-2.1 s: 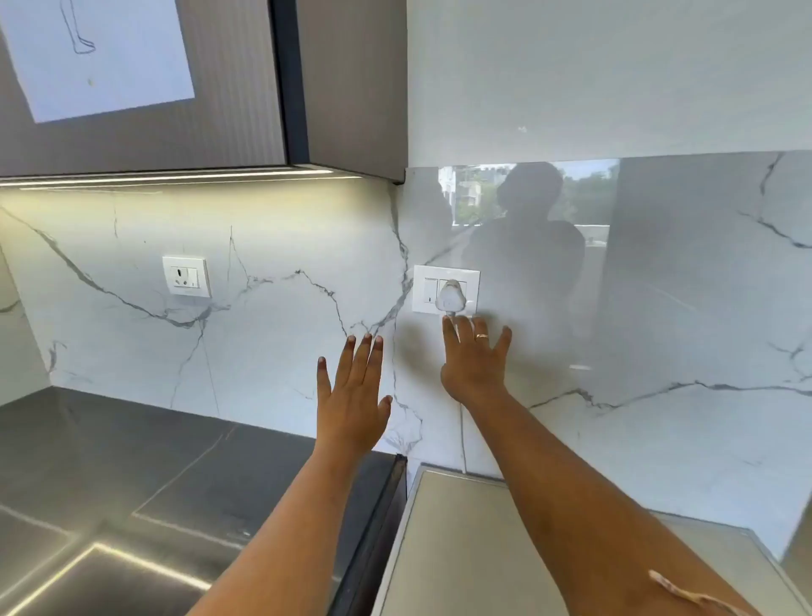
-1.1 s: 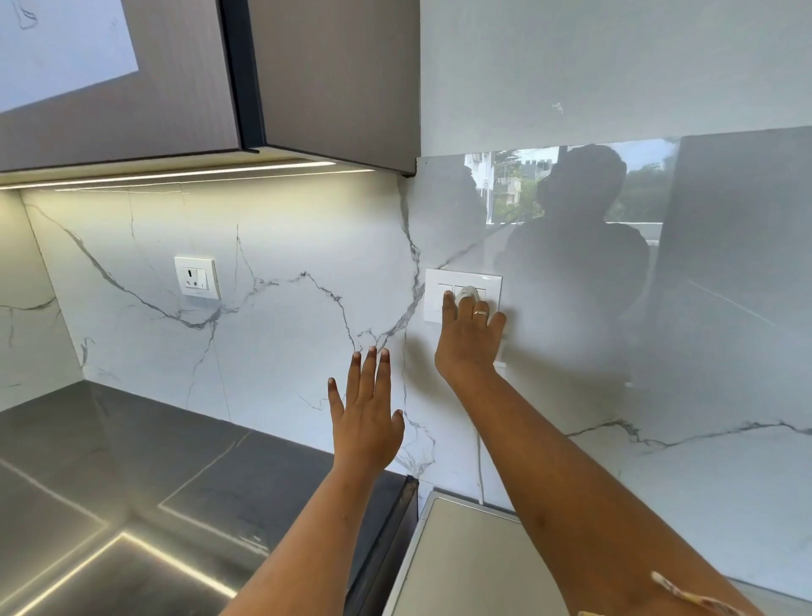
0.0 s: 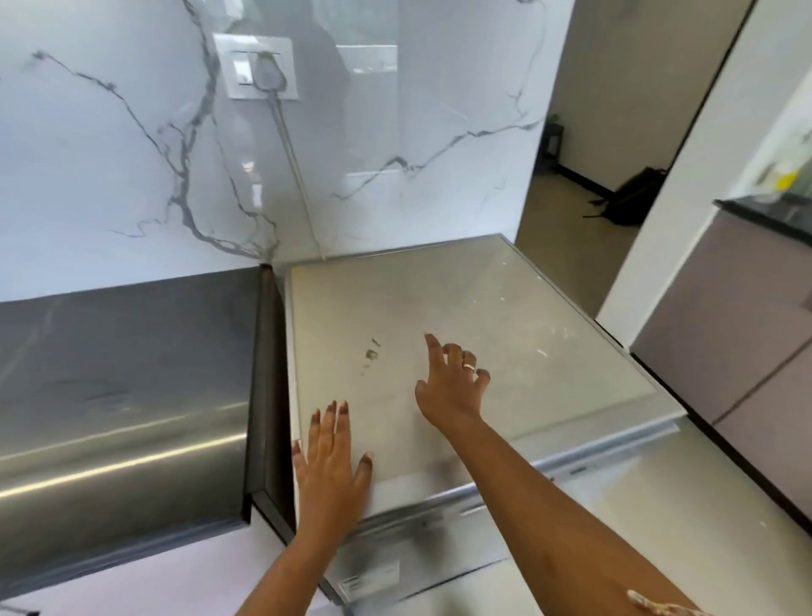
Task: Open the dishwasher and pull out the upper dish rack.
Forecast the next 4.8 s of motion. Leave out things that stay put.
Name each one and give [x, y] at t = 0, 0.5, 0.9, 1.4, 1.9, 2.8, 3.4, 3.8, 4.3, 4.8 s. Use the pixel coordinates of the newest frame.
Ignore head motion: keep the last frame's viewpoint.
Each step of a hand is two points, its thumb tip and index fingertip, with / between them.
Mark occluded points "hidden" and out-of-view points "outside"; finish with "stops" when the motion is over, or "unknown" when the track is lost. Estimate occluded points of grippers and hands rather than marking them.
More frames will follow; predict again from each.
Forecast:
silver dishwasher door: [463, 540] [463, 540] [466, 541] [485, 559] outside outside outside outside outside outside
left hand: [367, 447]/[334, 401] [438, 504]/[403, 456] [427, 504]/[409, 445] [455, 549]/[422, 466] outside outside outside outside outside outside
right hand: [426, 379]/[432, 332] [535, 460]/[550, 475] [507, 475]/[495, 474] [515, 513]/[514, 525] outside outside outside outside outside outside

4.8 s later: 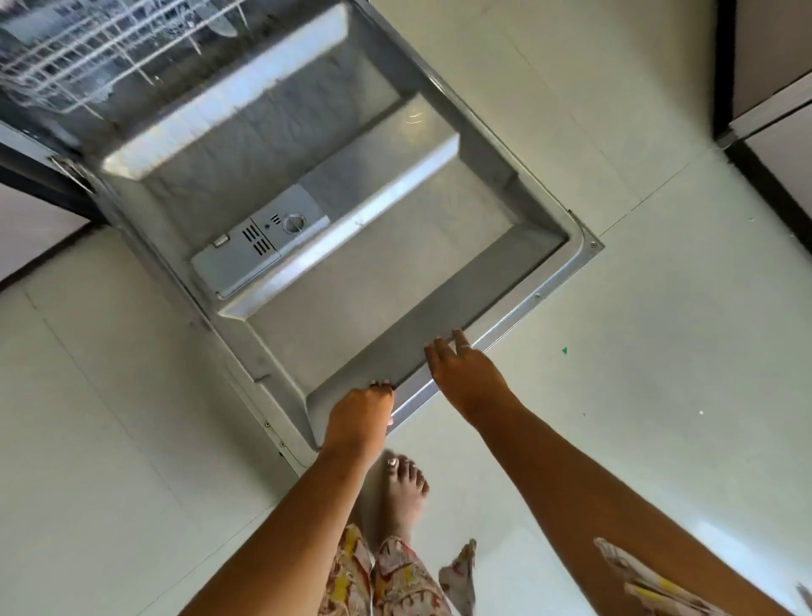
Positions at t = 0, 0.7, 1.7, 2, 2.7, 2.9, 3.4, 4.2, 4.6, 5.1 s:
left hand: [388, 410]/[381, 400] [350, 410]/[386, 372] outside outside outside outside outside outside outside outside
right hand: [464, 377]/[446, 351] [437, 374]/[423, 334] outside outside outside outside outside outside outside outside

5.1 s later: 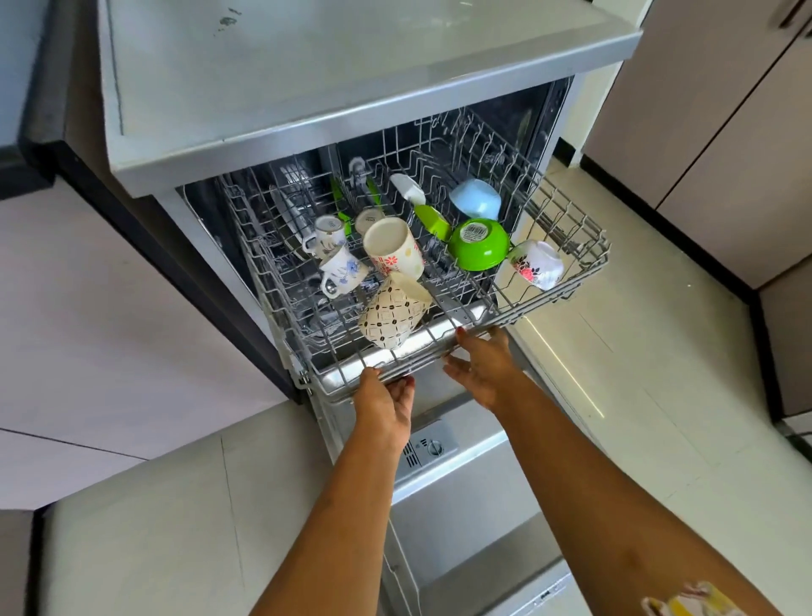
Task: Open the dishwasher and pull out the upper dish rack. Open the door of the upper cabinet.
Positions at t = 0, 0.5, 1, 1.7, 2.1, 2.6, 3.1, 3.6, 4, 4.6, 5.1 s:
upper wire dish rack: [406, 254] [409, 258] [410, 264] [418, 275] [415, 272] [424, 217] stops
left hand: [379, 363]/[393, 365] [402, 357]/[412, 361] [398, 370]/[407, 371] [404, 388]/[416, 392] [399, 386]/[411, 399] [191, 405]/[182, 423] unknown
right hand: [451, 333]/[477, 322] [490, 313]/[485, 317] [488, 324]/[483, 328] [499, 343]/[496, 348] [497, 347]/[502, 356] [404, 348]/[432, 319] unknown

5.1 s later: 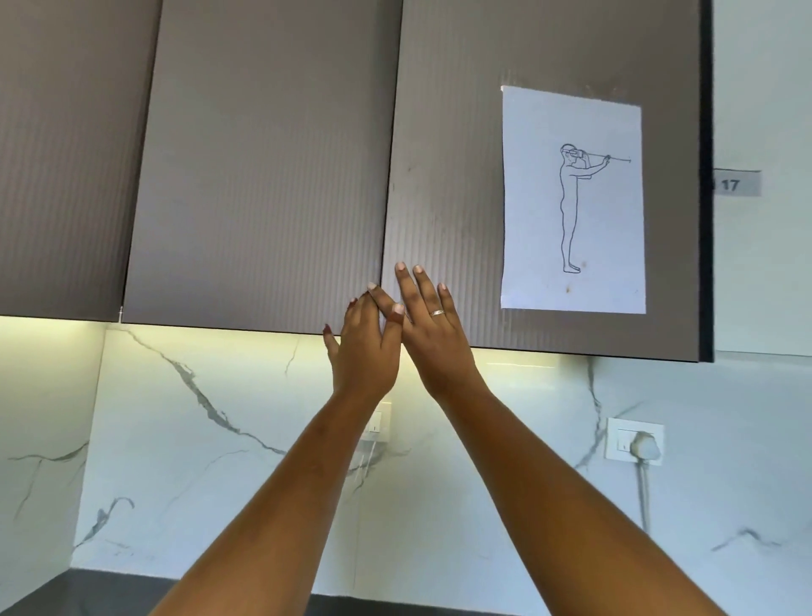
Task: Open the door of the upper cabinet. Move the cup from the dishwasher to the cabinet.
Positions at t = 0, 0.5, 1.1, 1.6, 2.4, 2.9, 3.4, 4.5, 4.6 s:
brown cabinet door with paper drawing: [548, 159] [592, 95] outside outside outside outside outside hidden hidden
left hand: [392, 308]/[375, 288] [486, 291]/[425, 250] outside unknown
right hand: [390, 338]/[384, 284] [447, 319]/[451, 251] outside unknown

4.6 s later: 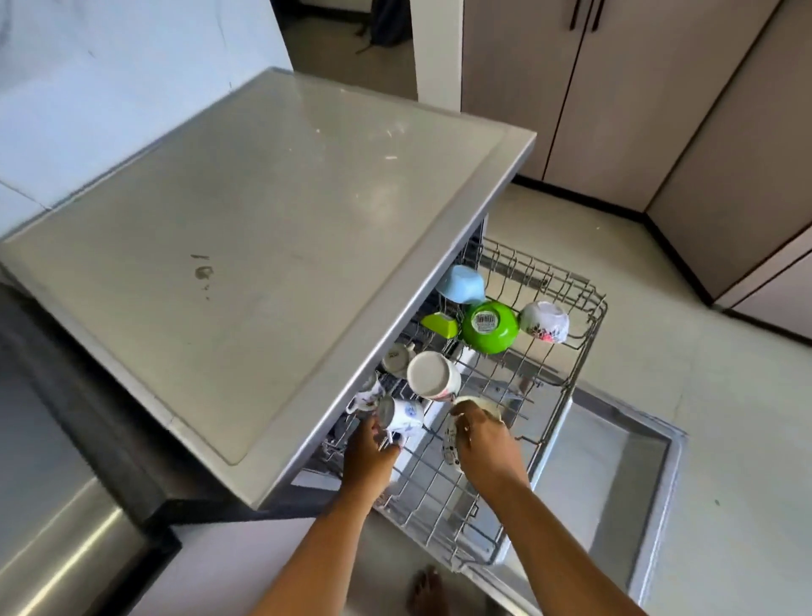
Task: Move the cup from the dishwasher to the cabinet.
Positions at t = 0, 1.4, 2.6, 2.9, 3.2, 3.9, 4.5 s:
cream mug with black diamond pattern: [462, 429] [462, 429] [462, 429] [462, 429] [480, 430] [412, 596] hidden
white mug with red flowers: [434, 376] [434, 376] [451, 353] [506, 360] [516, 379] [473, 525] hidden
small white cup with blue flowers: [400, 417] [356, 408] [411, 417] [402, 422] [402, 422] [402, 422] hidden
left hand: [398, 443]/[387, 418] [347, 405]/[344, 423] [432, 431]/[400, 384] [512, 440]/[472, 385] [502, 439]/[457, 398] outside/[386, 539] unknown
right hand: [463, 427]/[453, 409] [371, 393]/[346, 366] [444, 372]/[453, 320] [490, 374]/[520, 331] [504, 397]/[532, 351] [464, 560]/[467, 454] unknown

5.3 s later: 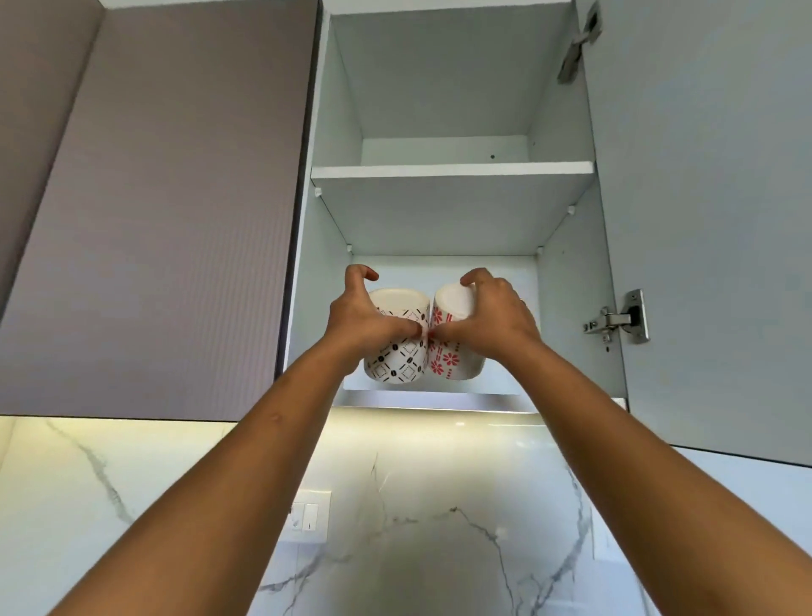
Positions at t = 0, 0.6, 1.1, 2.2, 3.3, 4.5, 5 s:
cream mug with black diamond pattern: [397, 337] [375, 361] [370, 367] [363, 370] hidden hidden hidden
white mug with red flowers: [455, 333] [426, 361] [424, 367] [415, 368] hidden hidden hidden
left hand: [421, 323]/[379, 277] [394, 353]/[374, 330] [380, 356]/[367, 336] [358, 373]/[375, 357] outside unknown
right hand: [430, 331]/[461, 281] [403, 349]/[428, 342] [417, 356]/[421, 344] [430, 357]/[415, 338] outside unknown

